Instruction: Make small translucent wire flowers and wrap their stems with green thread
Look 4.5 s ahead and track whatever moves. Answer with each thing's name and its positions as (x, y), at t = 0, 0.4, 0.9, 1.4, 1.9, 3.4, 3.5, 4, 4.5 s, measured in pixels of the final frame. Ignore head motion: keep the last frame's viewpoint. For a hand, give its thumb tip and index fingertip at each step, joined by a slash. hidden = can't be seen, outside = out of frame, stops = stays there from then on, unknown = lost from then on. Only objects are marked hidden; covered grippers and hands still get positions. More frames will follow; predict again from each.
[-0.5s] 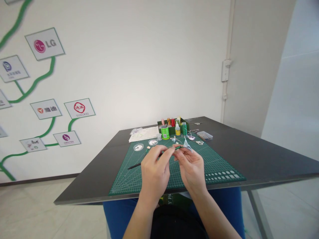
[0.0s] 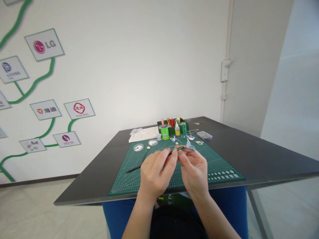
dark stick with translucent flower and green thread wrapping: (158, 159) (161, 154) (163, 155) (164, 159) (163, 160) (164, 166) (164, 166) (165, 167) (166, 167)
left hand: (171, 160)/(179, 151) (169, 156)/(177, 150) (171, 152)/(173, 152) (172, 155)/(175, 154) (170, 156)/(174, 154) (172, 164)/(175, 163) (172, 164)/(175, 163) (174, 165)/(176, 164) (175, 166)/(180, 165)
right hand: (179, 151)/(177, 149) (178, 148)/(177, 148) (174, 151)/(175, 154) (175, 153)/(173, 154) (175, 159)/(173, 160) (172, 154)/(174, 159) (172, 153)/(174, 158) (174, 157)/(175, 161) (175, 164)/(178, 166)

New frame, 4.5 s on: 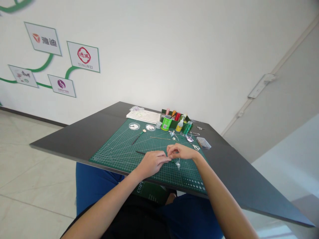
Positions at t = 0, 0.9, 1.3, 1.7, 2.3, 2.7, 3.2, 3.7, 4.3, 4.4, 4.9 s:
dark stick with translucent flower and green thread wrapping: (158, 157) (153, 152) (154, 153) (155, 154) stops
left hand: (167, 161)/(172, 161) (162, 149)/(164, 148) (162, 150)/(165, 150) (164, 152)/(166, 152) stops
right hand: (168, 158)/(169, 161) (170, 155)/(168, 155) (165, 155)/(163, 152) (164, 156)/(163, 155) (165, 156)/(164, 156) (165, 157)/(166, 150) (166, 156)/(164, 156) stops

